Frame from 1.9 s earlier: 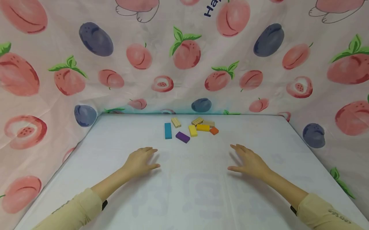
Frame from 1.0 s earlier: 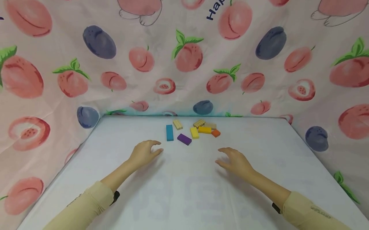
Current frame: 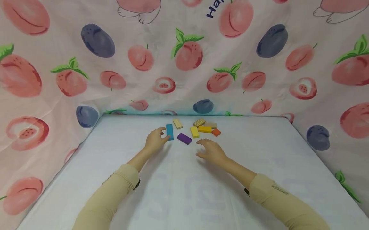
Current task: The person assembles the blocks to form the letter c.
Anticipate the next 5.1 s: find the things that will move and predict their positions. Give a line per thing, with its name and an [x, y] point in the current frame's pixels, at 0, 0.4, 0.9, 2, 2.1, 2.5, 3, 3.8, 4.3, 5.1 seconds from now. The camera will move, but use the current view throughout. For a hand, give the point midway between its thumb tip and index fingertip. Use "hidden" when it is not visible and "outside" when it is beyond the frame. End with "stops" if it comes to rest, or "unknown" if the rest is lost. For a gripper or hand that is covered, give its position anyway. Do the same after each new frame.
blue block: [170, 132] [170, 132] [170, 132] [170, 132] [170, 131] [170, 133] [171, 132] [176, 142] [176, 152] [179, 158]
purple block: [184, 139] [184, 139] [184, 139] [184, 138] [183, 138] [184, 139] [186, 139] [191, 148] [194, 163] [195, 172]
left hand: [169, 133] [169, 129] [170, 126] [170, 130] [171, 130] [171, 132] [172, 131] [178, 140] [178, 151] [180, 153]
right hand: [197, 149] [192, 144] [189, 140] [189, 140] [189, 140] [190, 142] [191, 142] [195, 151] [199, 166] [200, 174]

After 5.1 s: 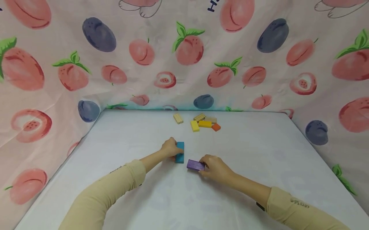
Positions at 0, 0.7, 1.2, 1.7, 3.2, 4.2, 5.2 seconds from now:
purple block: [195, 165] [195, 168] [191, 172] [187, 173] [183, 171] stops
left hand: [181, 148] [180, 145] [182, 147] [183, 151] [182, 153] [183, 154] [184, 157]
right hand: [200, 168] [199, 172] [195, 176] [192, 176] [188, 174] stops

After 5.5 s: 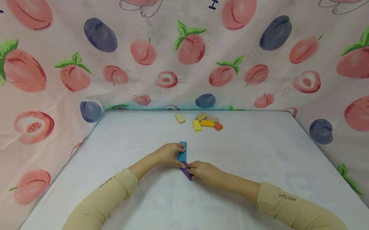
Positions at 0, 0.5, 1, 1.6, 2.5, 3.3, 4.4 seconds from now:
right hand: [192, 175] [192, 175] [198, 170] [202, 150] [191, 128] [180, 118] [181, 121]

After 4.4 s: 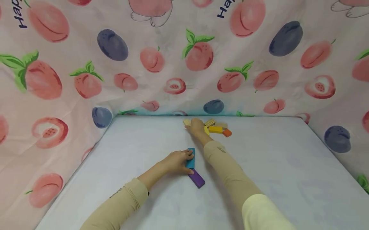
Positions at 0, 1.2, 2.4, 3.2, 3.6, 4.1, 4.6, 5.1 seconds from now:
plain wooden block: [187, 123] [193, 125] [205, 127] [198, 137] [197, 140] [195, 142] stops
right hand: [189, 126] [197, 128] [209, 123] [202, 132] [201, 136] [200, 137] [196, 143] [195, 144]

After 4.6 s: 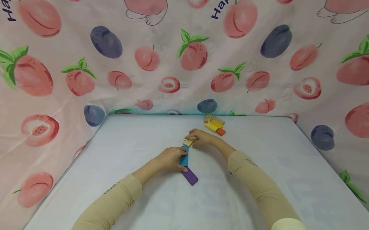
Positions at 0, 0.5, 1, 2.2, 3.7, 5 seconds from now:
right hand: [190, 142] [188, 142] [189, 142] [189, 143] [203, 130] [206, 120]

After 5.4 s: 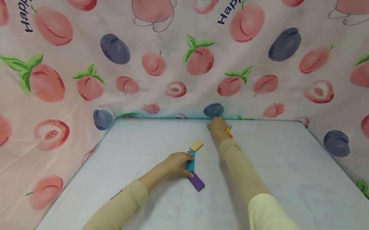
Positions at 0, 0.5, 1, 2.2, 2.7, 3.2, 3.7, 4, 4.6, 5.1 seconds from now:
plain wooden block: hidden hidden [229, 124] [233, 129] [229, 128] [227, 129] [223, 131] [219, 133] [211, 135] [208, 136]
golden yellow block: [228, 130] [230, 131] [246, 137] hidden hidden hidden [248, 139] stops
small orange block: [231, 136] [231, 137] hidden [247, 152] stops
pale wooden block: hidden [230, 126] [247, 129] hidden [249, 132] stops
right hand: [213, 124] [216, 126] [233, 128] [237, 131] [231, 127] [228, 126] [227, 126] [222, 128] [215, 130] [213, 133]

